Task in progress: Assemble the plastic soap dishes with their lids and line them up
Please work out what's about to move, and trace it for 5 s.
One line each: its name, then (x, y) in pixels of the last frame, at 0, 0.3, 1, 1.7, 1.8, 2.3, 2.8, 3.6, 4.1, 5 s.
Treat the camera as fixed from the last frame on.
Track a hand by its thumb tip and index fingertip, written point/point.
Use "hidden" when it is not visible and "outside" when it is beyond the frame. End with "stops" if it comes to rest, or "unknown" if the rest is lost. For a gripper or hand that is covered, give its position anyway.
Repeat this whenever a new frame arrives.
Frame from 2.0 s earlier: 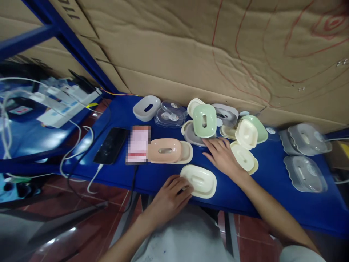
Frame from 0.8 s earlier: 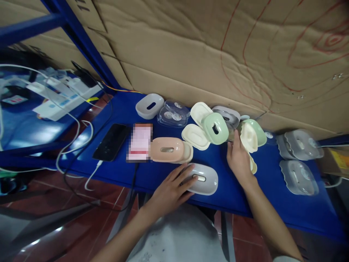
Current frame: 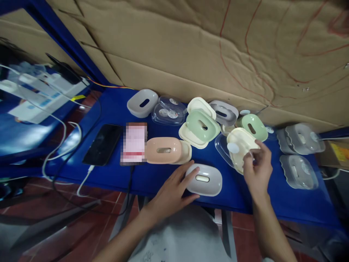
gray soap dish: (203, 179) (203, 178) (203, 183) (204, 187) (204, 186) (332, 176) (311, 171) (318, 173) stops
clear lid with sticker: (230, 151) (209, 172) (204, 180) (205, 185) (205, 184) (336, 174) (315, 168) (321, 171) stops
peach soap dish: (164, 150) (164, 150) (164, 150) (164, 150) (164, 150) (164, 150) (164, 150) (163, 150) (200, 171) (199, 172)
cream drain tray: (239, 162) (239, 162) (239, 162) (239, 162) (239, 162) (239, 162) (239, 162) (247, 163) (247, 166) (247, 166)
left hand: (195, 193)/(199, 169) (197, 194)/(196, 164) (194, 196)/(199, 167) (194, 197)/(201, 172) (194, 196)/(200, 172) (193, 193)/(200, 173) (193, 190)/(201, 176) (170, 172)/(174, 163) (193, 188)/(203, 185) (189, 184)/(196, 178)
right hand: (247, 155)/(252, 144) (224, 190)/(219, 183) (209, 200)/(203, 187) (208, 203)/(203, 193) (209, 202)/(204, 191) (297, 182)/(346, 180) (293, 177)/(327, 172) (234, 175)/(236, 166) (206, 190)/(204, 178) (205, 191)/(200, 180)

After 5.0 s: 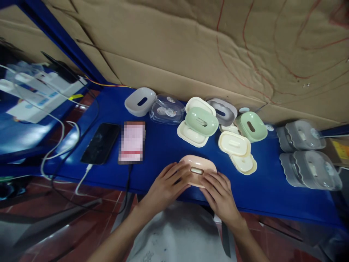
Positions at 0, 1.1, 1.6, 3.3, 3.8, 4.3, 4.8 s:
peach soap dish: (197, 170) (197, 167) (201, 171) (271, 158) (269, 162) stops
clear lid with sticker: (168, 108) (172, 114) (201, 167) (272, 156) (271, 158) stops
green soap dish: (252, 126) (252, 126) (252, 126) (252, 126) (238, 128) (206, 142) (211, 139)
cream drain tray: (234, 143) (234, 143) (234, 143) (234, 143) (234, 143) (230, 168) (229, 170)
left hand: (187, 183)/(194, 177) (180, 130)/(181, 119) (198, 188)/(204, 170) (187, 179)/(193, 175) (188, 177)/(193, 173) (210, 188)/(215, 178) (197, 167)/(204, 159)
right hand: (204, 189)/(198, 178) (208, 186)/(215, 168) (209, 187)/(208, 174) (272, 150)/(284, 141) (242, 136)/(246, 138) (229, 150)/(223, 140) (216, 163)/(211, 151)

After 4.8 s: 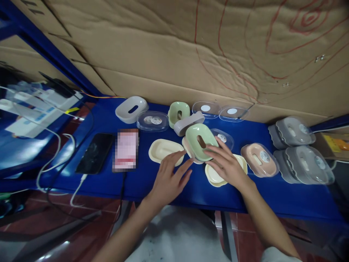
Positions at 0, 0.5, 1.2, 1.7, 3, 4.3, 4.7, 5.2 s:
peach soap dish: (260, 160) (260, 160) (260, 160) (260, 160) (260, 160) (260, 160) (260, 160) (244, 157)
clear lid with sticker: (261, 158) (261, 158) (261, 158) (261, 158) (261, 158) (261, 158) (261, 158) (245, 155)
green soap dish: (201, 142) (186, 183) (173, 183) (196, 185) stops
cream drain tray: (220, 170) (220, 170) (198, 191) hidden hidden hidden hidden hidden
clear lid with sticker: (221, 139) (221, 139) (221, 139) (221, 139) (212, 128) (196, 180) stops
left hand: (189, 170)/(194, 161) (182, 198)/(185, 193) (173, 198)/(174, 196) (190, 203)/(198, 197) (191, 196)/(192, 171) (190, 195)/(189, 168) (190, 197)/(194, 175) (186, 198)/(186, 175)
right hand: (208, 164)/(201, 154) (223, 189)/(218, 175) (207, 180)/(202, 166) (205, 204)/(197, 193) (214, 138)/(213, 125) (195, 198)/(194, 172) (206, 199)/(207, 171) (245, 164)/(254, 150)

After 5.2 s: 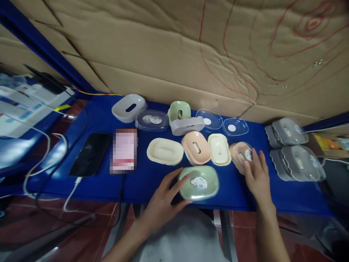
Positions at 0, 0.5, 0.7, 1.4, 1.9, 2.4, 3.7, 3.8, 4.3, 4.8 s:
peach soap dish: (243, 156) (254, 152) (258, 138) (257, 133) stops
clear lid with sticker: (245, 154) (255, 150) (259, 136) (259, 131) stops
green soap dish: (198, 183) (206, 192) (211, 197) (235, 181) (265, 162) (261, 162) stops
peach soap dish: (196, 148) (196, 148) (196, 148) (196, 148) (196, 148) (189, 151) (182, 180) (177, 180) (192, 163) (187, 165)
clear lid with sticker: (199, 182) (206, 191) (212, 196) (236, 179) (266, 160) (263, 161) stops
left hand: (188, 198)/(189, 176) (193, 208)/(193, 182) (197, 211)/(200, 186) (211, 199)/(219, 176) (214, 187)/(222, 175) (187, 168)/(193, 162) (174, 195)/(178, 191) (171, 195)/(173, 190) (190, 179)/(192, 176) (182, 181)/(188, 176)
right hand: (245, 163)/(253, 150) (245, 160)/(259, 148) (251, 143)/(264, 133) (237, 197)/(243, 176) (255, 169)/(280, 163) (212, 169)/(208, 164) (206, 156)/(194, 148) (203, 159)/(191, 151) (204, 176)/(199, 158) (202, 174)/(190, 166)

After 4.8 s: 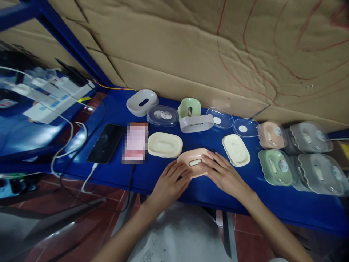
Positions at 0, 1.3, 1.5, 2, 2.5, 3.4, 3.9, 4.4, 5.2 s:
peach soap dish: (195, 162) (196, 167) (194, 167) (195, 169) (195, 170) (281, 132) stops
gray soap dish: (197, 124) (197, 124) (197, 124) (197, 124) (197, 124) (197, 124) (197, 124) (195, 124) (233, 155)
cream drain tray: (165, 145) (165, 145) (165, 145) (165, 145) (165, 145) (165, 145) (170, 151) stops
cream drain tray: (236, 150) (236, 150) (236, 150) (236, 150) (236, 150) (236, 150) (221, 151) (211, 161) (211, 170)
clear lid with sticker: (246, 127) (198, 166) (196, 166) (198, 168) (197, 168) (283, 129) stops
left hand: (188, 177)/(194, 173) (190, 183)/(192, 165) (188, 181)/(191, 163) (186, 182)/(193, 165) (190, 183)/(194, 165) (188, 181)/(194, 170) (176, 170)/(187, 162) (175, 171)/(189, 161) (196, 181)/(201, 180)
right hand: (208, 173)/(197, 164) (218, 177)/(222, 161) (205, 184)/(200, 168) (205, 184)/(199, 175) (203, 183)/(203, 169) (269, 137)/(300, 129) (218, 163)/(214, 152) (206, 125)/(207, 116) (232, 169)/(228, 158)

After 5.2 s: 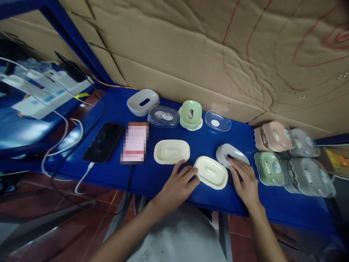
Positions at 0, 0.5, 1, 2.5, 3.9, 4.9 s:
green soap dish: (191, 114) (191, 114) (191, 114) (191, 114) (195, 123) (224, 162)
gray soap dish: (232, 157) (207, 169) (205, 172) (203, 175) (241, 135) (241, 135)
cream drain tray: (172, 151) (172, 151) (172, 151) (172, 151) (188, 165) (172, 150)
clear lid with sticker: (218, 122) (218, 122) (219, 128) (204, 173) (242, 133) (242, 133)
left hand: (196, 182)/(200, 181) (194, 182)/(203, 174) (196, 183)/(201, 175) (195, 187)/(200, 166) (180, 176)/(183, 174) (169, 163)/(172, 160)
right hand: (231, 171)/(227, 160) (209, 188)/(198, 179) (223, 137)/(221, 137) (201, 190)/(197, 174) (201, 138)/(196, 132) (211, 170)/(208, 155)

